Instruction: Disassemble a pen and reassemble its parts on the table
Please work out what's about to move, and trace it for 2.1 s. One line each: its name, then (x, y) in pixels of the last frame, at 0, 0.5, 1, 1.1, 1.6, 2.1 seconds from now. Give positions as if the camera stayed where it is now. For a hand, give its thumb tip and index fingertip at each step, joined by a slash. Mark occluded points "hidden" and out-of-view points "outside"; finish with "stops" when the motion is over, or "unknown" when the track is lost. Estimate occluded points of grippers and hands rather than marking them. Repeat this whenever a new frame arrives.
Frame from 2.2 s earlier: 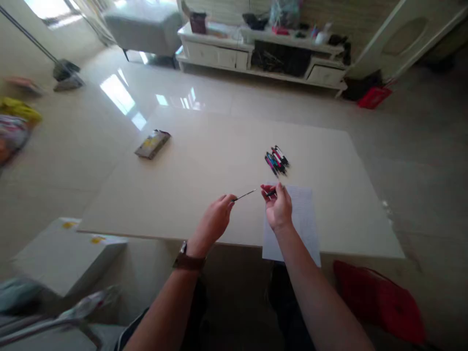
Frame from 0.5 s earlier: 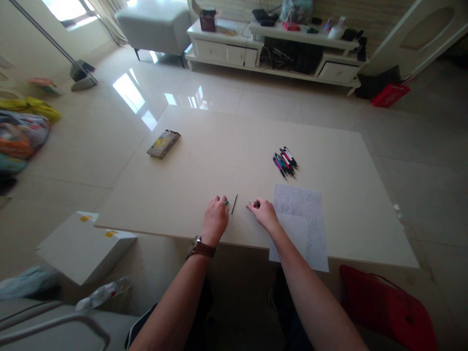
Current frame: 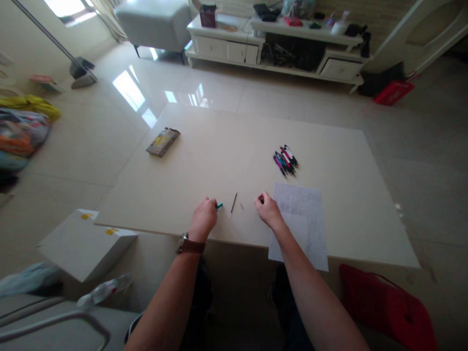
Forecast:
teal pen barrel: (219, 206) (219, 203) (210, 214) stops
black pen grip section: (262, 200) (257, 197) (247, 204) (248, 204) (243, 201) (239, 207)
left hand: (214, 209)/(217, 209) (221, 204)/(220, 199) (245, 207)/(244, 209) (245, 206)/(244, 211) (240, 197)/(240, 213) (237, 208)/(237, 210)
right hand: (256, 200)/(257, 201) (252, 196)/(254, 197) (250, 193)/(255, 210) (251, 192)/(256, 209) (247, 195)/(249, 198) (250, 202)/(252, 204)

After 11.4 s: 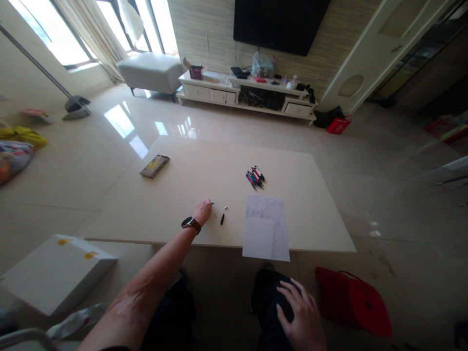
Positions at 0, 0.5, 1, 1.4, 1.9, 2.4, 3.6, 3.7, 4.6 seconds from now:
thin pen ink refill: (214, 213) (221, 222) (236, 204) (240, 203) (240, 204) (238, 204) (235, 203) (232, 204) (230, 206)
left hand: (208, 206)/(211, 207) (221, 211)/(221, 213) (224, 210)/(225, 209) (225, 208)/(226, 207) (226, 208)/(227, 208) (223, 210)/(224, 209) (218, 212)/(219, 213) (219, 213)/(220, 214) (222, 211)/(223, 211)
right hand: (282, 305)/(275, 290) (228, 230)/(228, 231) (232, 203)/(235, 204) (238, 201)/(240, 202) (238, 202)/(239, 203) (234, 204)/(236, 204) (231, 201)/(233, 203) (227, 203)/(230, 204) (227, 204)/(229, 207)

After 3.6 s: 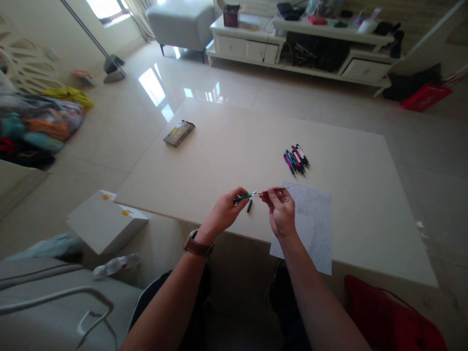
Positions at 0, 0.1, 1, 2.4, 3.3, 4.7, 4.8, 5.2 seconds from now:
teal pen barrel: (243, 198) (244, 198) (245, 199) (222, 194) (239, 196) (231, 198) stops
thin pen ink refill: (272, 191) (269, 191) (265, 194) (233, 184) (247, 194) (239, 194) stops
black pen grip section: (249, 207) (249, 207) (249, 207) (249, 207) (249, 207) (257, 188) stops
left hand: (250, 199)/(250, 201) (251, 200)/(252, 202) (255, 200)/(255, 199) (228, 196)/(229, 196) (243, 197)/(242, 205) (236, 199)/(237, 200) stops
right hand: (268, 189)/(270, 190) (264, 190)/(265, 192) (264, 192)/(265, 195) (241, 201)/(242, 201) (256, 191)/(257, 190) (255, 189)/(259, 183) (258, 187)/(263, 183) (254, 188)/(260, 186)

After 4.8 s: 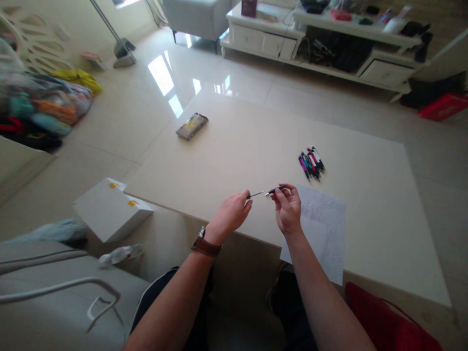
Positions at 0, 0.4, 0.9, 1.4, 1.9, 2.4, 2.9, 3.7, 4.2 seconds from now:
teal pen barrel: (246, 199) (247, 198) hidden hidden hidden hidden (253, 207) (256, 203) (256, 205)
black pen grip section: (275, 190) (271, 190) (255, 198) (253, 196) (254, 197) (255, 199) (263, 205) (266, 204) (267, 205)
silver pen tip cone: (267, 195) (267, 195) (266, 195) (265, 196) (264, 194) (263, 199) (271, 204) stops
left hand: (252, 201)/(251, 203) (252, 201)/(251, 204) (251, 202)/(250, 205) (248, 200)/(248, 206) (249, 200)/(248, 205) (250, 204)/(250, 205) (258, 211)/(256, 208) (261, 208)/(261, 206) (262, 207)/(262, 203)
right hand: (276, 190)/(281, 185) (272, 191)/(276, 188) (253, 202)/(256, 196) (267, 198)/(263, 196) (266, 192)/(267, 190) (261, 199)/(263, 197) (269, 203)/(272, 202) (273, 203)/(272, 203) (272, 200)/(274, 209)

